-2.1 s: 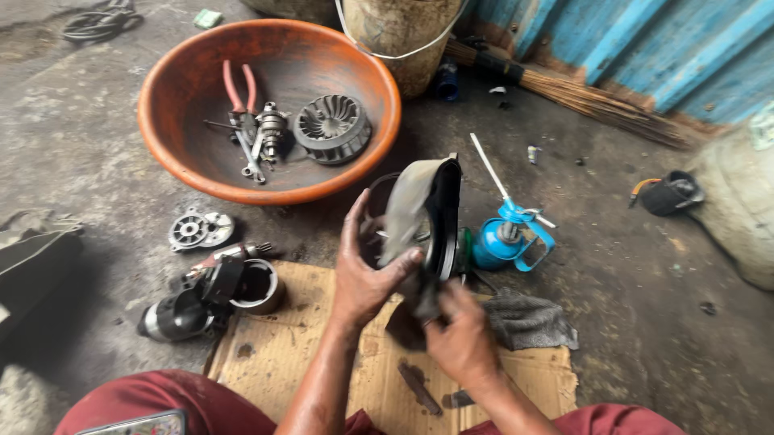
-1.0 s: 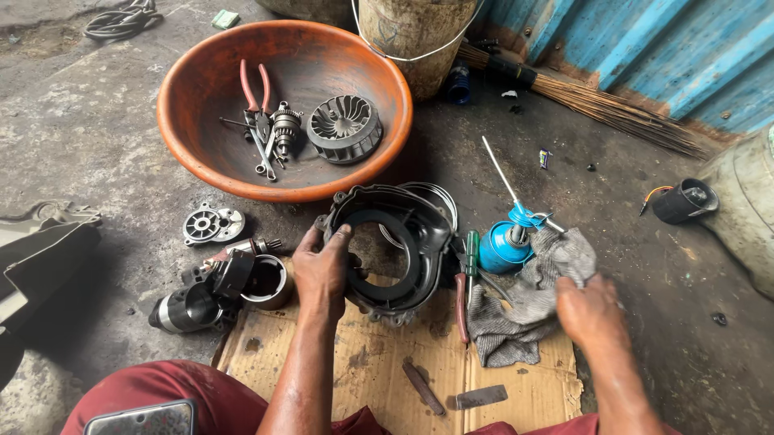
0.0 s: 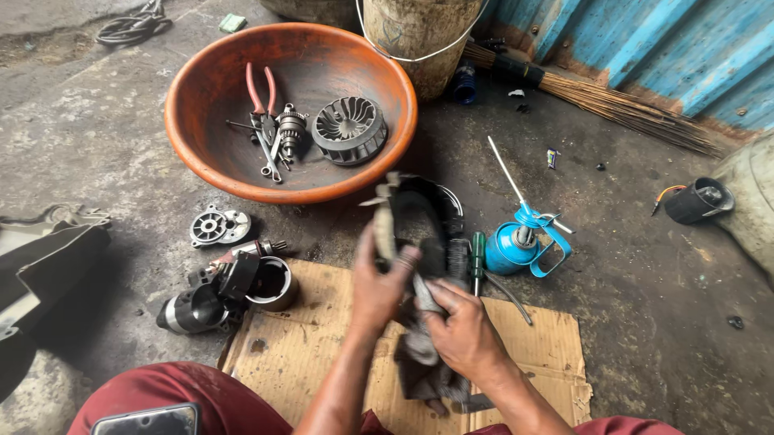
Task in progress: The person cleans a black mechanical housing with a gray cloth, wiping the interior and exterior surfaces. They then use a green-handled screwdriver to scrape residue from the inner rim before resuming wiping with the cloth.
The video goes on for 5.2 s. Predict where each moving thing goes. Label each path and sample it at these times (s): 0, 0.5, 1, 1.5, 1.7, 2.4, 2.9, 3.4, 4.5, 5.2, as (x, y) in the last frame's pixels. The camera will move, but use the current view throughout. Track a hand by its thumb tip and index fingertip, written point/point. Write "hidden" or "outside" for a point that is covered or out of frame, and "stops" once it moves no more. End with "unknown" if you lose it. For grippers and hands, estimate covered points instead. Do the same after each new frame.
black mechanical housing: (411, 242) (389, 257) (399, 267) (394, 264) (394, 264) (400, 268) (413, 269) stops
gray cloth: (426, 350) (586, 299) (517, 301) (497, 309) (504, 322) (510, 308) (508, 319) (497, 318) (507, 325) (508, 330)
left hand: (419, 243)/(381, 207) (364, 235)/(341, 212) (372, 227)/(358, 206) (370, 222)/(355, 198) (371, 224)/(357, 199) (372, 230)/(359, 205) (381, 231)/(368, 208) (385, 227)/(373, 200) (392, 235)/(379, 204) (384, 234)/(372, 205)
right hand: (418, 302)/(416, 285) (701, 256)/(650, 237) (515, 263)/(506, 256) (459, 291)/(433, 269) (467, 283)/(429, 271) (504, 287)/(486, 249) (507, 284)/(489, 261) (498, 281)/(488, 273) (511, 293)/(506, 278) (518, 310)/(518, 290)

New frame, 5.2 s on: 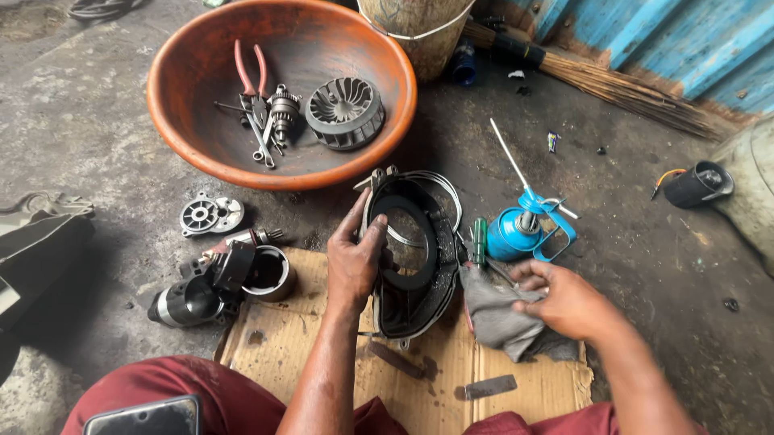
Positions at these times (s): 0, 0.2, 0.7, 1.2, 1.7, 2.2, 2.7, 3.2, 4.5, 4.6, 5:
gray cloth: (508, 314) (523, 300) (498, 306) (486, 308) (500, 300) (489, 308) (496, 299) (497, 309) (467, 316) stops
left hand: (383, 219)/(369, 189) (384, 219)/(369, 187) (383, 217)/(370, 186) (398, 228)/(386, 186) (392, 226)/(382, 188) (392, 231)/(382, 190) (396, 234)/(386, 194) (397, 229)/(386, 187) (387, 224)/(373, 189) (389, 227)/(376, 189) (398, 234)/(387, 188)
right hand: (518, 294)/(518, 274) (536, 277)/(549, 268) (433, 334)/(414, 316) (438, 341)/(413, 322) (458, 330)/(433, 304) (436, 347)/(413, 317) (463, 334)/(440, 294) (446, 341)/(432, 306) (426, 365)/(400, 312) (432, 359)/(404, 310) (413, 334)/(401, 312)

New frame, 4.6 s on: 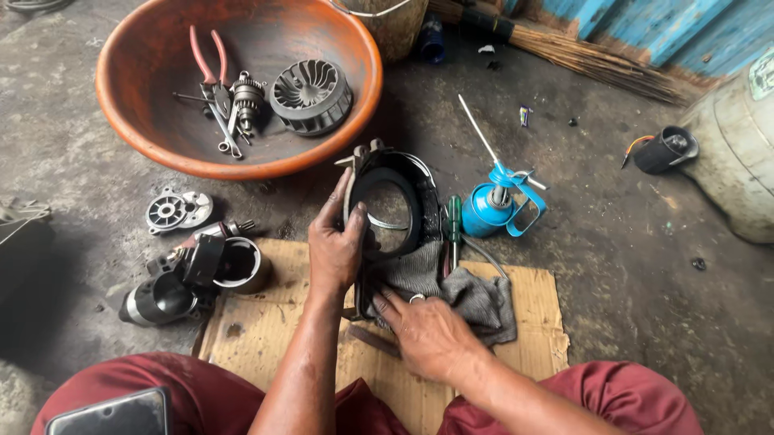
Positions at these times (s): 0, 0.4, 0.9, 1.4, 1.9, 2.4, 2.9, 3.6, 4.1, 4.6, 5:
black mechanical housing: (394, 230) (396, 228) (384, 239) (378, 253) (389, 246) (382, 243) (385, 252) (382, 262) (387, 258) (385, 257) (389, 251)
gray cloth: (445, 290) (449, 289) (447, 287) (446, 299) (489, 296) (431, 295) (438, 310) (438, 313) (433, 318) (464, 323) (477, 320)
left hand: (363, 208)/(348, 171) (372, 215)/(358, 169) (363, 227)/(343, 180) (360, 225)/(338, 182) (345, 210)/(330, 184) (354, 208)/(342, 179) (356, 221)/(342, 188) (351, 233)/(336, 198) (355, 223)/(342, 187) (364, 219)/(349, 181) (358, 215)/(345, 184)
right hand: (415, 336)/(386, 291) (396, 314)/(383, 294) (390, 316)/(382, 284) (397, 359)/(389, 298) (485, 278)/(484, 260) (407, 317)/(387, 280) (399, 339)/(387, 308) (400, 344)/(388, 328) (400, 358)/(383, 320) (488, 301)/(488, 295) (537, 295)/(540, 289)

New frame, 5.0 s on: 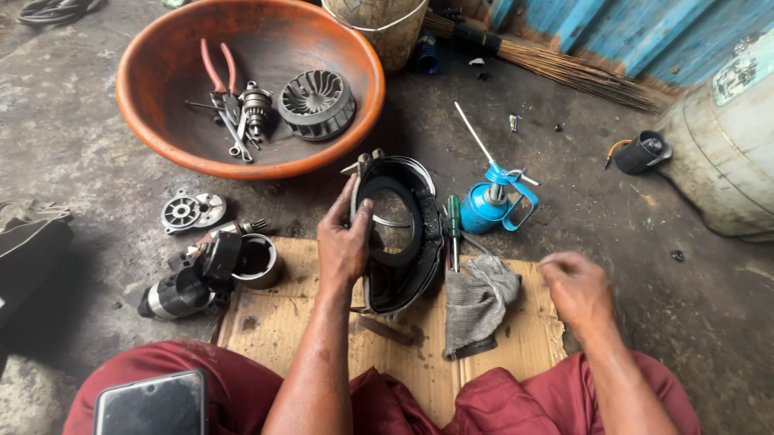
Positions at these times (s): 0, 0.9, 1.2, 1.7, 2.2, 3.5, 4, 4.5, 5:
gray cloth: (479, 304) (451, 271) (448, 272) (439, 279) (439, 259) (529, 278) (461, 251) (459, 246) (450, 239)
left hand: (371, 204)/(357, 176) (368, 200)/(354, 173) (366, 205)/(353, 180) (363, 200)/(355, 187) (366, 200)/(363, 187) (358, 189)/(356, 178) (361, 189)/(356, 177) (366, 193)/(359, 182) (376, 196)/(370, 181)
right hand: (534, 277)/(537, 273) (416, 299)/(398, 281) (407, 313)/(397, 294) (387, 258)/(384, 248) (374, 218)/(370, 210) (558, 239)/(567, 239) (442, 274)/(425, 238) (418, 244)/(405, 198) (424, 229)/(422, 205)

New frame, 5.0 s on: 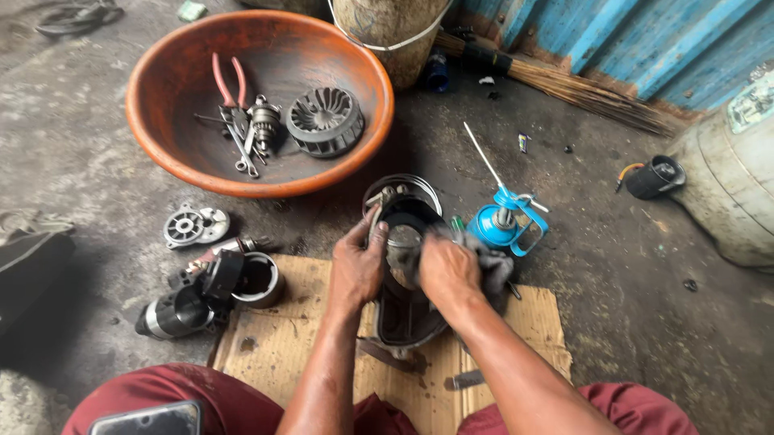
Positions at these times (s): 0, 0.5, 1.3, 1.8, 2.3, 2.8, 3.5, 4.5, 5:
gray cloth: (460, 268) (444, 265) (451, 325) (537, 314) (559, 295) (541, 304) stops
flat gray scraper strip: (469, 378) (469, 378) (469, 378) (469, 378) (469, 378) (469, 378) (455, 300) (445, 302) (440, 304)
right hand: (433, 257)/(432, 231) (445, 266)/(442, 256) (458, 302)/(447, 294) (531, 346)/(539, 337) (510, 306)/(513, 310) (487, 391)/(479, 362) (452, 304)/(447, 295) (451, 303)/(448, 300) (450, 303)/(442, 304)

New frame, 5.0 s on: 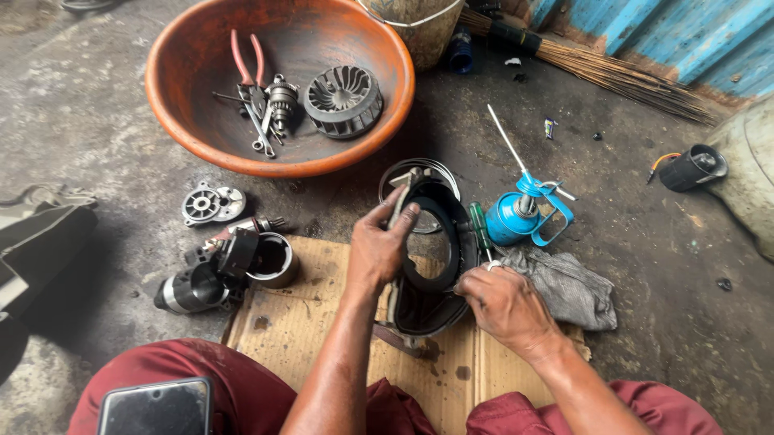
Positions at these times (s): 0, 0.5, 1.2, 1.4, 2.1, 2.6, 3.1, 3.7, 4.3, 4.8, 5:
flat gray scraper strip: (460, 288) (460, 291) (522, 250) (510, 247) (493, 247) (490, 246) (486, 258) (509, 233) (485, 239) (486, 254) (483, 234)
left hand: (419, 203)/(406, 183) (429, 211)/(416, 183) (420, 215)/(409, 190) (427, 218)/(415, 189) (426, 218)/(416, 190) (441, 225)/(431, 190) (447, 227)/(439, 188) (430, 222)/(419, 191) stops
right hand: (468, 288)/(459, 289) (472, 290)/(467, 289) (530, 254)/(529, 249) (510, 251)/(510, 242) (496, 249)/(497, 236) (493, 251)/(488, 237) (490, 254)/(488, 252) (513, 244)/(514, 227) (495, 259)/(484, 237) (493, 255)/(485, 239) (497, 252)/(488, 232)

